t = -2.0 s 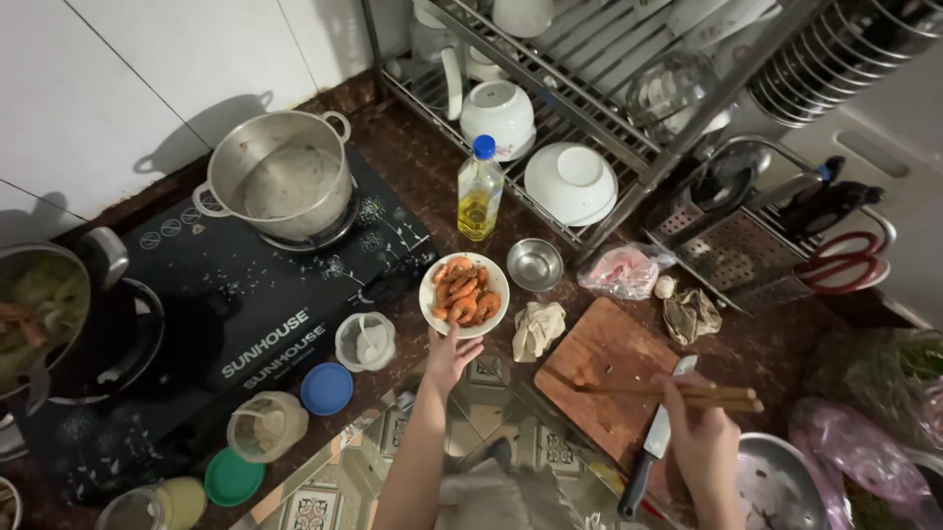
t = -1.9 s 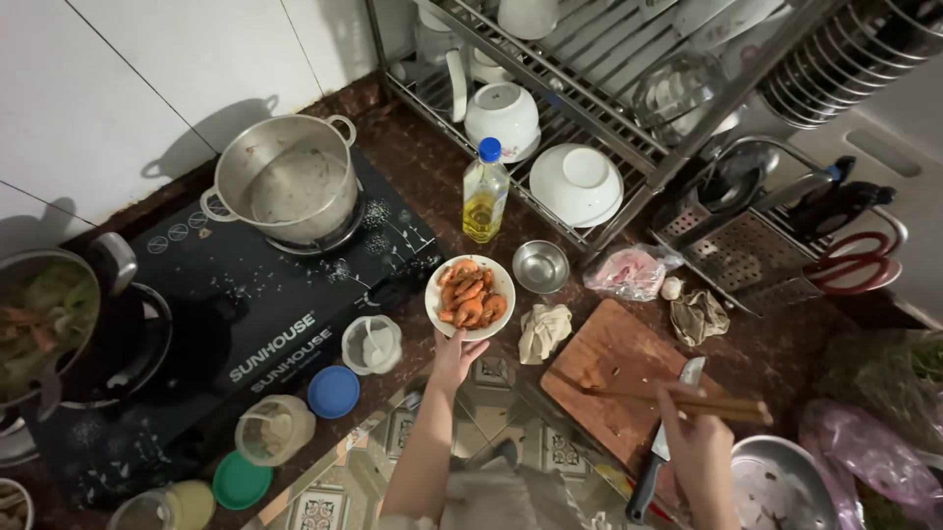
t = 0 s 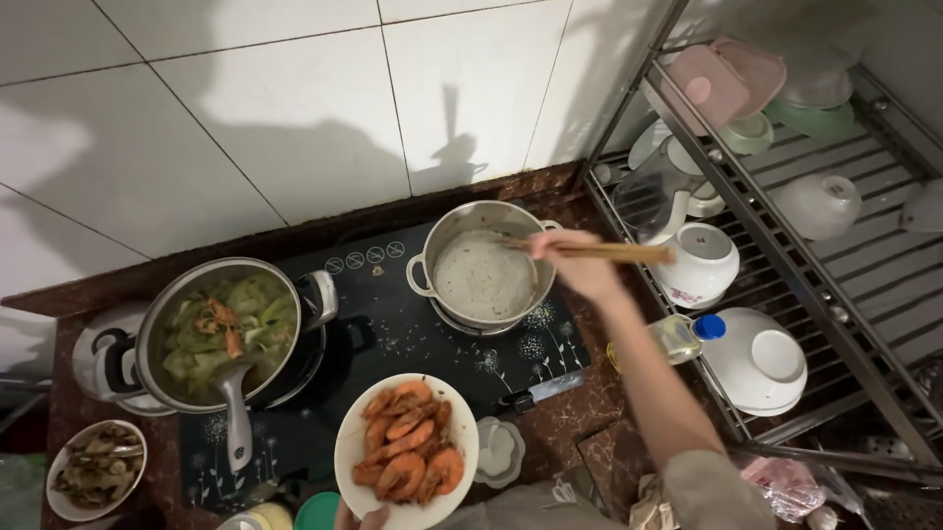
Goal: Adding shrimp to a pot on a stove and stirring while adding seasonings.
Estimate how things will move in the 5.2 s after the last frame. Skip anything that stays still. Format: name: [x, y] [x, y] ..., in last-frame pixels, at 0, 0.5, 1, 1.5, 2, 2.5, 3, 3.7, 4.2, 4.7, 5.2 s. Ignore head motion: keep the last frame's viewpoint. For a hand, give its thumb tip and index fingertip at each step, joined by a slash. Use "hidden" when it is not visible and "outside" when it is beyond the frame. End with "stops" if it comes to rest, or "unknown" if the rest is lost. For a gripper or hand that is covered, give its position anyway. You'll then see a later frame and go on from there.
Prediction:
white bowl: [407, 452] [408, 448] [413, 439] [411, 448] [414, 442] [407, 446] [398, 365] [428, 271] [381, 268] [428, 245] [453, 238]
long wooden chopsticks: [586, 250] [588, 249] [576, 243] [561, 231] [564, 253] [556, 245] [641, 308] [682, 355] [568, 328] [652, 346] [623, 358]
pile of orange shrimp: [408, 443] [407, 442] [412, 430] [410, 439] [414, 435] [407, 437] [397, 353] [425, 262] [379, 258] [427, 238] [462, 249]
left hand: [381, 498]/[364, 472] [383, 488]/[363, 463] [386, 485]/[364, 462] [385, 490]/[362, 469] [386, 492]/[364, 469] [383, 493]/[359, 469] [372, 421]/[357, 391] [400, 320]/[379, 280] [359, 322]/[334, 283] [397, 289]/[370, 243] [426, 269]/[406, 220]
right hand: [535, 258]/[532, 266] [543, 278]/[543, 283] [527, 259]/[523, 266] [528, 246]/[522, 254] [512, 278]/[512, 287] [520, 263]/[514, 272] [584, 284]/[576, 287] [628, 317]/[629, 308] [522, 307]/[522, 301] [613, 306]/[620, 298] [563, 312]/[558, 309]

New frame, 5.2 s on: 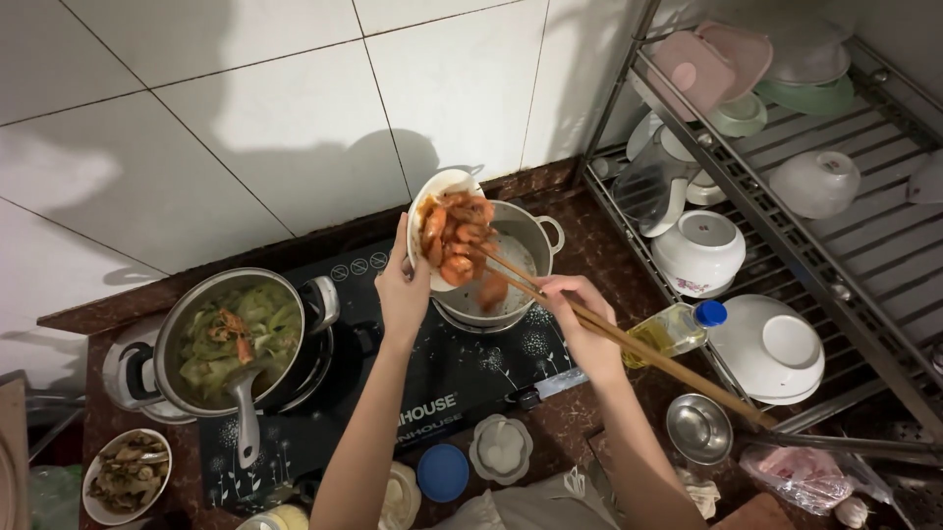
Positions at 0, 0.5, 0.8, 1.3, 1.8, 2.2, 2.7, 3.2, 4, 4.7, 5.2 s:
white bowl: [445, 228] [463, 216] [489, 214] [473, 206] [468, 206] [473, 212] [475, 213] [462, 194] [466, 189] [481, 198] [481, 201]
long wooden chopsticks: [611, 331] [617, 311] [593, 332] [590, 335] [580, 327] [568, 318] [577, 334] [570, 342] [560, 334] [528, 306] [552, 314]
pile of orange shrimp: [458, 240] [493, 275] [480, 280] stops
left hand: [421, 259]/[400, 214] [424, 252]/[419, 201] [438, 246]/[445, 196] [419, 232]/[422, 189] [413, 217]/[413, 181] [417, 225]/[422, 189] [418, 224]/[421, 189] [413, 220]/[397, 183] [416, 217]/[403, 180] [427, 220]/[420, 188] [426, 221]/[420, 187]
right hand: [552, 291]/[547, 288] [577, 280]/[577, 276] [552, 291]/[546, 294] [545, 305]/[537, 302] [546, 321]/[538, 318] [542, 328]/[536, 328] [551, 331]/[545, 331] [553, 333]/[555, 338] [547, 337]/[545, 339] [526, 325]/[522, 340] [542, 331]/[536, 346]

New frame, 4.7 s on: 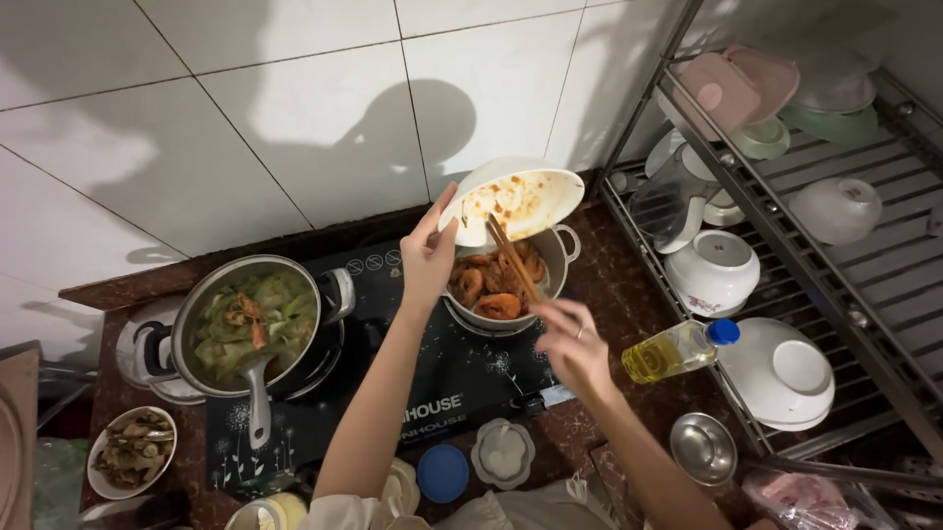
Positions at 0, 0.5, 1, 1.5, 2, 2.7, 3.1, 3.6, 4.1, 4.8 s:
white bowl: [510, 203] [509, 206] [515, 190] [503, 188] [491, 202] [503, 207] [504, 207] [506, 212] [417, 234] [405, 393]
long wooden chopsticks: [548, 314] [571, 323] [527, 358] [532, 352] [578, 352] [601, 368] [611, 359] [601, 355] [670, 287] [594, 276]
left hand: [455, 222]/[450, 189] [454, 222]/[450, 189] [463, 215]/[451, 174] [448, 217]/[430, 177] [431, 214]/[425, 182] [447, 217]/[446, 182] [448, 221]/[448, 188] [452, 221]/[455, 186] [394, 286]/[375, 260] [385, 439]/[367, 423]
right hand: [545, 333]/[540, 347] [560, 339]/[554, 354] [507, 352]/[505, 359] [515, 362]/[513, 366] [561, 352]/[567, 357] [578, 341]/[570, 346] [567, 331]/[565, 336] [569, 344]/[566, 346] [580, 307]/[584, 305] [540, 270]/[539, 279]

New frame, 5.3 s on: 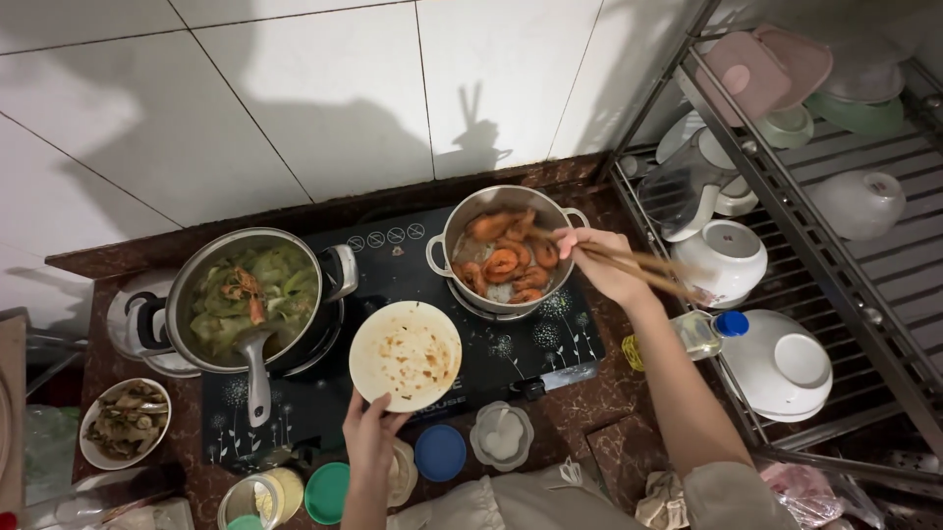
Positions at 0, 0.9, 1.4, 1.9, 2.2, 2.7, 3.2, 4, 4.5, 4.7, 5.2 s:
long wooden chopsticks: [607, 256] [616, 265] [682, 265] [745, 312] [643, 277] [653, 254] [680, 279] [635, 253] [667, 234] [628, 247] [628, 226]
pile of orange shrimp: [504, 256] [506, 253] [525, 260] [555, 250] [528, 258] [518, 261] [515, 268] [513, 254] [512, 267] [513, 259] [511, 248]
crumpled beige cloth: [665, 501] [665, 501] [687, 504] [649, 481] [603, 450] [490, 376] [396, 221] [439, 261] stops
left hand: [385, 396]/[367, 377] [410, 400]/[362, 392] [633, 529]/[659, 504] outside outside/[627, 510] [446, 356]/[473, 339] [387, 213]/[381, 192] [450, 241]/[430, 227] stops
right hand: [570, 243]/[565, 249] [567, 250]/[570, 264] [606, 251]/[611, 264] [672, 275]/[673, 289] [594, 251]/[590, 258] [589, 261]/[596, 268] [602, 278]/[608, 287] [573, 247]/[575, 258] [584, 266]/[593, 271] [566, 269]/[575, 276] [581, 248]/[590, 257]

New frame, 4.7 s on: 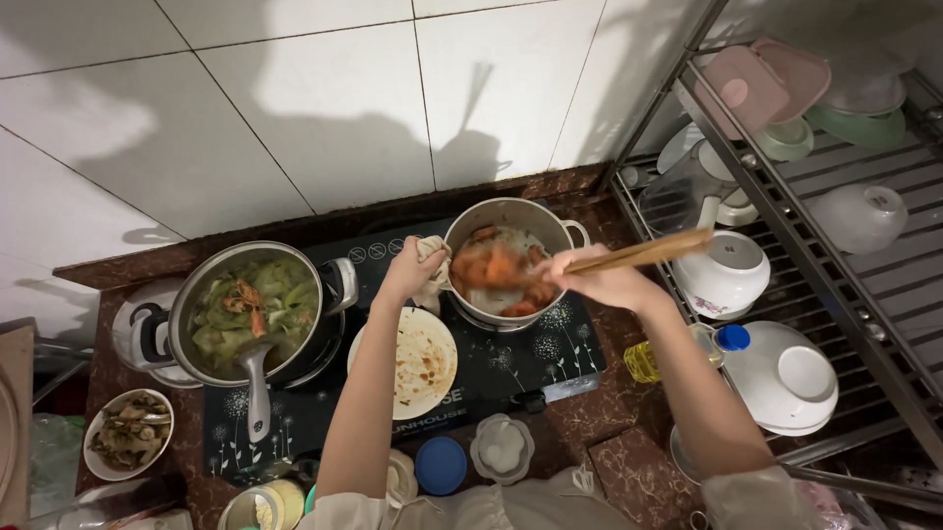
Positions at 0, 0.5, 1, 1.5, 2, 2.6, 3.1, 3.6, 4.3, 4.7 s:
long wooden chopsticks: [616, 259] [616, 238] [611, 259] [616, 276] [595, 257] [636, 232] [657, 222] [602, 240] [607, 259] [625, 247]
pile of orange shrimp: [501, 271] [499, 260] [486, 253] [488, 273] [495, 261] [495, 262] [501, 270] [504, 264] [493, 258] [494, 258]
right hand: [553, 281]/[563, 288] [570, 259]/[578, 269] [558, 249]/[554, 258] [543, 291]/[553, 301] [555, 252]/[552, 260] [563, 238]/[575, 249] [570, 260]/[584, 268] [553, 234]/[555, 242] [546, 259]/[556, 266] [567, 239]/[577, 249]

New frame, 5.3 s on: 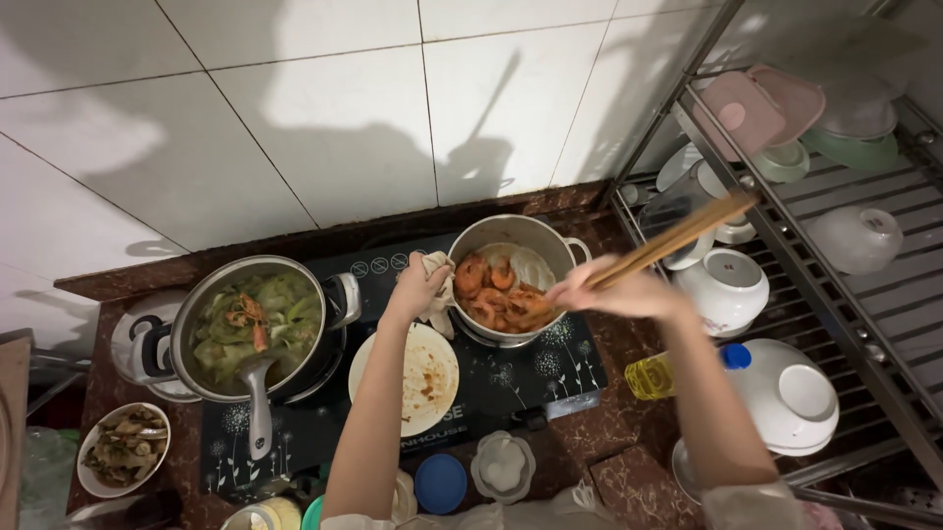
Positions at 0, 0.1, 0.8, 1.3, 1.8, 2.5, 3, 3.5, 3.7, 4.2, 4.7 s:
long wooden chopsticks: [641, 259] [612, 277] [666, 247] [636, 262] [651, 275] [634, 247] [620, 260] [635, 272] [647, 273] [642, 278] [630, 280]
crumpled beige cloth: [436, 289] [437, 288] [439, 289] [437, 289] [434, 289] [434, 289] [430, 285] [428, 282] [427, 278] [411, 278] [419, 280]
left hand: [450, 269]/[428, 264] [449, 268]/[428, 263] [450, 269]/[428, 264] [449, 270]/[426, 261] [448, 269]/[424, 262] [433, 254]/[436, 261] [442, 267]/[434, 267] [442, 271]/[427, 255] [438, 268]/[423, 251] [414, 270]/[414, 245] [432, 260]/[436, 248]
right hand: [562, 299]/[574, 306] [542, 303]/[556, 312] [580, 283]/[600, 291] [572, 257]/[587, 269] [563, 303]/[585, 310] [580, 252]/[588, 240] [602, 254]/[605, 261] [617, 267]/[614, 269] [624, 266]/[622, 269] [615, 275]/[615, 269] [618, 274]/[606, 273]

